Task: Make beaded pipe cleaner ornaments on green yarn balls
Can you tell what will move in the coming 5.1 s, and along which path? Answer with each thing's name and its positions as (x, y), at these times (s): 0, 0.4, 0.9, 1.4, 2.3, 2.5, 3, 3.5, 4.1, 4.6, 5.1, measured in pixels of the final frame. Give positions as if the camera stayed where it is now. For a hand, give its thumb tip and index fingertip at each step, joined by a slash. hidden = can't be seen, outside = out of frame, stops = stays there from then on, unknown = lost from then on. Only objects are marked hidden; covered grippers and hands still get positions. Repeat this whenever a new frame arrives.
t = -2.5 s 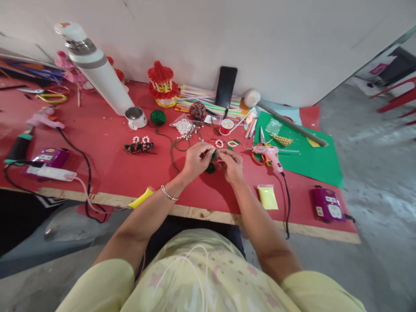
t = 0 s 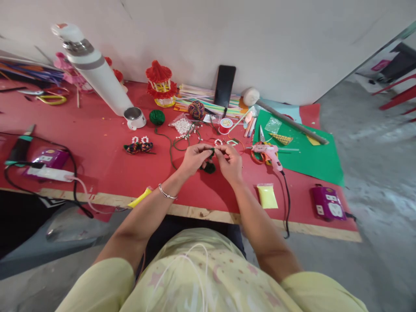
green wound-yarn ornament: (209, 167) (209, 167) (209, 167) (209, 167) (209, 167) (209, 167) (209, 166) (206, 151) (211, 155) stops
small green yarn piece: (213, 153) (214, 152) (214, 148) (214, 150) (212, 149) (214, 149) (219, 152) (222, 150) (218, 152) (219, 152) (217, 156)
left hand: (213, 151)/(215, 150) (217, 153)/(216, 152) (214, 150)/(214, 150) (214, 152)/(215, 150) (214, 150)/(214, 149) (215, 151)/(213, 149) (212, 172)/(206, 165) (213, 155)/(207, 148) (216, 155)/(215, 148) (216, 157)/(211, 151) (215, 159)/(214, 152)
right hand: (216, 150)/(214, 150) (218, 149)/(216, 151) (219, 150)/(222, 144) (218, 151)/(221, 143) (216, 151)/(215, 147) (218, 148)/(217, 150) (219, 152)/(218, 148) (222, 150)/(221, 148) (221, 150)/(220, 148) (222, 148)/(221, 147) (219, 151)/(217, 147)

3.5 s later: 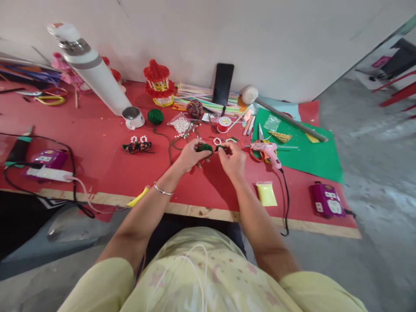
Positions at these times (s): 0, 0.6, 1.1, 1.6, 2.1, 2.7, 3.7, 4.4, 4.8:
green wound-yarn ornament: (204, 149) (210, 154) (211, 154) (210, 153) (211, 152) (211, 151) (210, 150) (203, 143) (199, 141)
small green yarn piece: (220, 148) (217, 150) (217, 151) (216, 154) (217, 154) (217, 153) (216, 155) (210, 145) (206, 143)
left hand: (212, 154)/(206, 147) (214, 153)/(214, 146) (214, 156)/(209, 150) (214, 157)/(213, 151) (213, 155)/(213, 146) (213, 155)/(213, 145) (213, 154)/(212, 145) (206, 147)/(203, 137) (204, 143)/(200, 135)
right hand: (220, 148)/(219, 147) (219, 149)/(218, 146) (221, 147)/(220, 145) (218, 149)/(215, 145) (220, 145)/(217, 141) (219, 147)/(215, 144) (225, 144)/(222, 147) (213, 154)/(213, 163) (210, 167)/(208, 168)

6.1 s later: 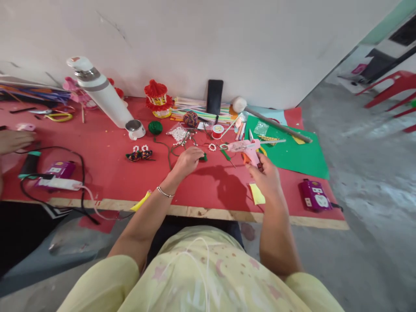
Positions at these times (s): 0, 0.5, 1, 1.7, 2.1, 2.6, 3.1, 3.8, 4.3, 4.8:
pink hot glue gun: (248, 148) (234, 156) (235, 151) (224, 143) (211, 157) (197, 159) (221, 136) (210, 135) (213, 137) (215, 137)
green wound-yarn ornament: (202, 157) (199, 157) (197, 149) (197, 149) (184, 143) (178, 135) (187, 144) (195, 150) stops
left hand: (199, 160)/(206, 158) (197, 162)/(199, 159) (197, 156)/(195, 140) (199, 153)/(192, 147) (178, 136)/(185, 140) (178, 138)/(176, 134) (188, 149)/(188, 136) (197, 157)/(197, 143) (198, 156)/(197, 146) (198, 157)/(198, 146)
right hand: (246, 164)/(247, 154) (234, 171)/(241, 157) (231, 163)/(240, 156) (215, 157)/(220, 157) (209, 165)/(215, 164) (203, 163)/(205, 162) (206, 146)/(210, 146) (200, 146)/(207, 144) (201, 147)/(207, 145) (204, 148)/(210, 146)

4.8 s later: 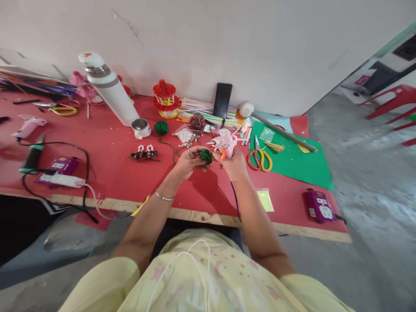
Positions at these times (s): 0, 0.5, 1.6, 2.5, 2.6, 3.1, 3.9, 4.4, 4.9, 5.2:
pink hot glue gun: (226, 142) (224, 147) (231, 145) (232, 147) (230, 147) (228, 148) (228, 151) (229, 150) (234, 149) (227, 149)
right hand: (214, 153)/(218, 151) (213, 156)/(217, 153) (216, 154)/(222, 153) (216, 157)/(221, 153) (215, 158)/(220, 153) (214, 160)/(220, 155) (216, 160)/(221, 156) (217, 159)/(222, 156) (220, 158)/(224, 158) (214, 160)/(219, 156)

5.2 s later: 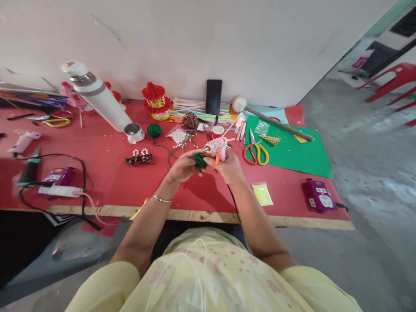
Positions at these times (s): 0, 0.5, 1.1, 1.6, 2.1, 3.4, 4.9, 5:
pink hot glue gun: (218, 146) (220, 146) (222, 148) (229, 144) (237, 148) (233, 151) (253, 150) (258, 151)
green wound-yarn ornament: (200, 161) (200, 159) (202, 158) (200, 155) (200, 156) (200, 155) (196, 151) (194, 151)
left hand: (195, 162)/(205, 151) (197, 161)/(201, 151) (202, 163)/(203, 152) (205, 162)/(203, 152) (202, 160)/(202, 152) (201, 160)/(202, 151) (199, 155)/(196, 147) (199, 154)/(195, 147)
right hand: (206, 159)/(211, 154) (208, 158)/(211, 155) (209, 159)/(215, 156) (222, 157)/(222, 155) (231, 157)/(240, 149) (235, 161)/(239, 149) (246, 159)/(253, 161) (253, 161)/(259, 164)

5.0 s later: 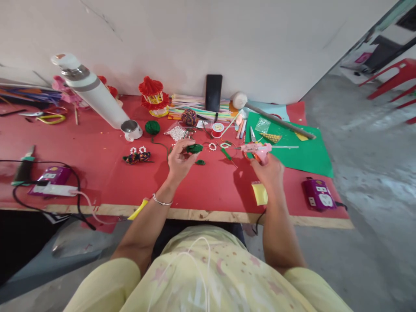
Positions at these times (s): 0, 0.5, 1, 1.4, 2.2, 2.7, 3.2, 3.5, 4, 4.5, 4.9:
green wound-yarn ornament: (194, 149) (194, 147) (194, 147) (201, 152) (201, 153) (201, 152) (200, 151) (200, 152) (200, 150) stops
small green yarn piece: (201, 162) (201, 162) (199, 162) (212, 143) (208, 149) (207, 148) hidden hidden hidden hidden hidden
left hand: (198, 153)/(194, 145) (198, 152)/(194, 145) (199, 152)/(195, 144) (205, 159)/(201, 147) (206, 160)/(202, 149) (205, 159)/(202, 149) (203, 156)/(200, 148) (202, 154)/(200, 149) (200, 149)/(198, 147) (201, 150)/(201, 141) (201, 150)/(202, 141)
right hand: (254, 159)/(260, 163) (243, 158)/(245, 154) (204, 163)/(205, 162) (216, 145)/(214, 142) (211, 146)/(208, 144) (210, 146)/(209, 144) (210, 149)/(208, 145) (209, 152)/(209, 145) (203, 156)/(205, 147) stops

